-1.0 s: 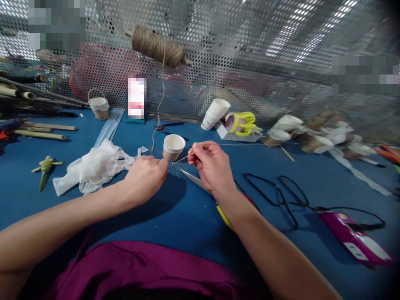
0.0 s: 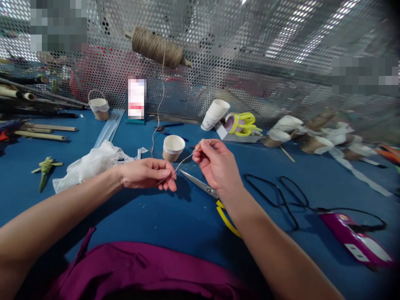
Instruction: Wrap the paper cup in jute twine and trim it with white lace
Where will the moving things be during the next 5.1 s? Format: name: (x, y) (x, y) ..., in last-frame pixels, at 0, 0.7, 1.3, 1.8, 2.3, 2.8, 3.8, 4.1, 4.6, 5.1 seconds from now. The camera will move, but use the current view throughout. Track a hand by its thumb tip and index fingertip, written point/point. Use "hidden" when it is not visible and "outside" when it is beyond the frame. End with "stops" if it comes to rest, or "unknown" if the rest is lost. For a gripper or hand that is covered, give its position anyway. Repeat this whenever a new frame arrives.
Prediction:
left hand: (175, 172)/(171, 179) (167, 178)/(165, 182) (172, 182)/(169, 185) (171, 172)/(168, 185) (163, 174)/(160, 180) (170, 178)/(175, 185) (174, 183)/(167, 188) (163, 176)/(164, 181) (174, 183)/(173, 193) (165, 176)/(160, 182)
right hand: (199, 137)/(204, 145) (191, 144)/(196, 150) (198, 143)/(201, 149) (203, 138)/(208, 145) (199, 141)/(204, 147) (207, 137)/(210, 144) (206, 138)/(210, 145) (201, 140)/(206, 147) (209, 137)/(213, 143) (203, 139)/(208, 147)

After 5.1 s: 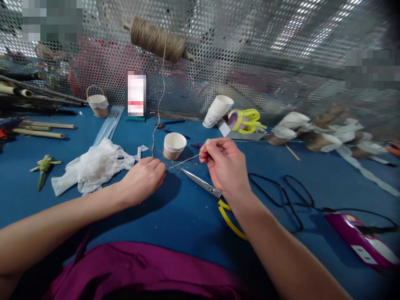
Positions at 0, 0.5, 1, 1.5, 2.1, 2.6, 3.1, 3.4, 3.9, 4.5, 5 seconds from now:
thin twisted silver wire strands: (198, 155) (199, 157) (199, 163) (192, 165) (197, 155) (196, 155) (198, 155) (198, 154) (198, 155) (201, 154) (198, 157)
left hand: (166, 175)/(161, 182) (175, 187)/(168, 195) (183, 206)/(168, 205) (168, 184)/(181, 191) (178, 183)/(175, 188) (176, 182)/(173, 194) (176, 185)/(171, 190) (175, 189)/(169, 191) (174, 187)/(169, 187) (175, 179)/(169, 187) (173, 180)/(168, 190)
right hand: (206, 138)/(211, 146) (211, 137)/(215, 144) (207, 140)/(211, 146) (202, 145)/(205, 150) (184, 163)/(186, 165) (186, 160)/(190, 163) (184, 160)/(185, 165) (183, 159)/(186, 165) (181, 159)/(184, 165) (178, 162)/(179, 169) (186, 157)/(186, 163)

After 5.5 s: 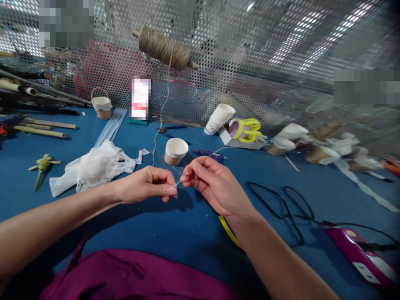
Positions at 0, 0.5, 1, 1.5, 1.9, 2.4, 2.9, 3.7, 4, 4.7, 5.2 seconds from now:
thin twisted silver wire strands: (201, 163) (201, 161) (201, 164) (199, 164) (197, 165) (199, 167) (194, 169) (190, 173) (190, 172) (188, 171) (193, 188)
left hand: (180, 193)/(173, 196) (182, 195)/(172, 198) (177, 194)/(170, 198) (180, 183)/(174, 196) (179, 190)/(171, 201) (178, 188)/(170, 199) (179, 177)/(175, 188) (179, 179)/(172, 188) (178, 179)/(172, 187) (177, 185)/(169, 193) (175, 187)/(174, 189)
right hand: (191, 163)/(192, 168) (180, 175)/(183, 175) (186, 168)/(188, 169) (180, 171)/(181, 177) (179, 174)/(180, 182) (184, 168)/(183, 176) (181, 169)/(180, 175) (191, 161)/(186, 172) (190, 162)/(186, 172) (197, 158)/(198, 162) (182, 190)/(180, 196)

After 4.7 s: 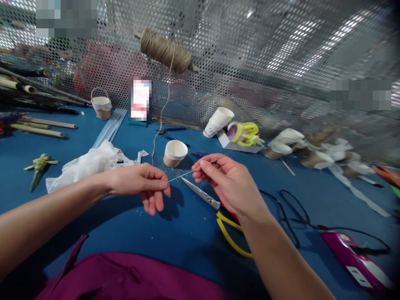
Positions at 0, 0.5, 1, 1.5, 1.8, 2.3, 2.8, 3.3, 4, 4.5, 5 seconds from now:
thin twisted silver wire strands: (188, 173) (193, 191) (196, 189) (188, 169) (186, 177) (184, 181) (180, 180) (180, 180) (179, 175) (182, 170) (180, 177)
left hand: (176, 188)/(168, 196) (174, 189)/(173, 191) (175, 167)/(175, 167) (180, 177)/(168, 179) (181, 187)/(173, 187) (179, 188)/(171, 188) (179, 183)/(170, 184) (179, 183)/(171, 187) (180, 180)/(171, 183) (180, 169)/(174, 176) (184, 182)/(171, 184)
right hand: (197, 161)/(198, 164) (182, 193)/(180, 198) (199, 204)/(179, 214) (191, 166)/(191, 166) (186, 169)/(189, 175) (183, 173)/(185, 178) (181, 172)/(181, 180) (181, 174)/(182, 183) (177, 172)/(179, 179) (180, 166)/(182, 169) (179, 172)/(182, 178)

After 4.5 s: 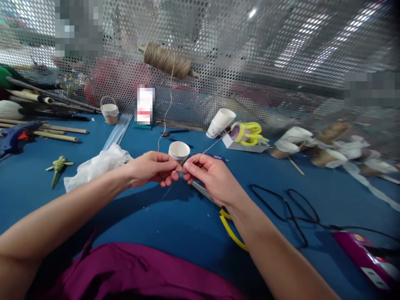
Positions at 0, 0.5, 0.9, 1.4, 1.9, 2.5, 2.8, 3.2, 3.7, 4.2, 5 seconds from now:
thin twisted silver wire strands: (184, 168) (182, 174) (183, 169) (184, 177) (185, 175) (184, 173) (186, 172) (185, 171) (187, 170) (188, 167) (190, 168)
left hand: (182, 168)/(177, 174) (186, 179)/(174, 181) (176, 171)/(170, 179) (185, 183)/(175, 183) (179, 176)/(173, 181) (180, 177)/(171, 182) (186, 172)/(181, 180) (180, 174)/(170, 181) (185, 179)/(178, 184) (184, 170)/(179, 182) (183, 175)/(178, 186)
right hand: (182, 165)/(184, 167) (181, 170)/(184, 175) (181, 166)/(183, 173) (189, 165)/(192, 170) (184, 163)/(191, 168) (187, 161)/(193, 166) (193, 159)/(197, 164) (189, 159)/(193, 165) (194, 158)/(199, 162) (193, 156)/(199, 160) (195, 155)/(202, 159)

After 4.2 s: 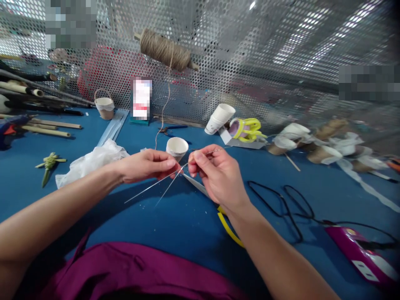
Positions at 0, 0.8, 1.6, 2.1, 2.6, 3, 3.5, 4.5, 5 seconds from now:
left hand: (182, 167)/(177, 179) (181, 172)/(175, 184) (181, 179)/(169, 190) (179, 172)/(175, 184) (176, 175)/(169, 184) (180, 183)/(168, 187) (173, 177)/(174, 184) (177, 184)/(166, 185) (178, 179)/(171, 184)
right hand: (192, 152)/(198, 157) (194, 151)/(201, 156) (195, 150)/(201, 155) (198, 148)/(204, 153) (196, 149)/(201, 154) (197, 149)/(202, 154) (197, 148)/(203, 154) (182, 161)/(186, 165) (182, 161)/(185, 165)

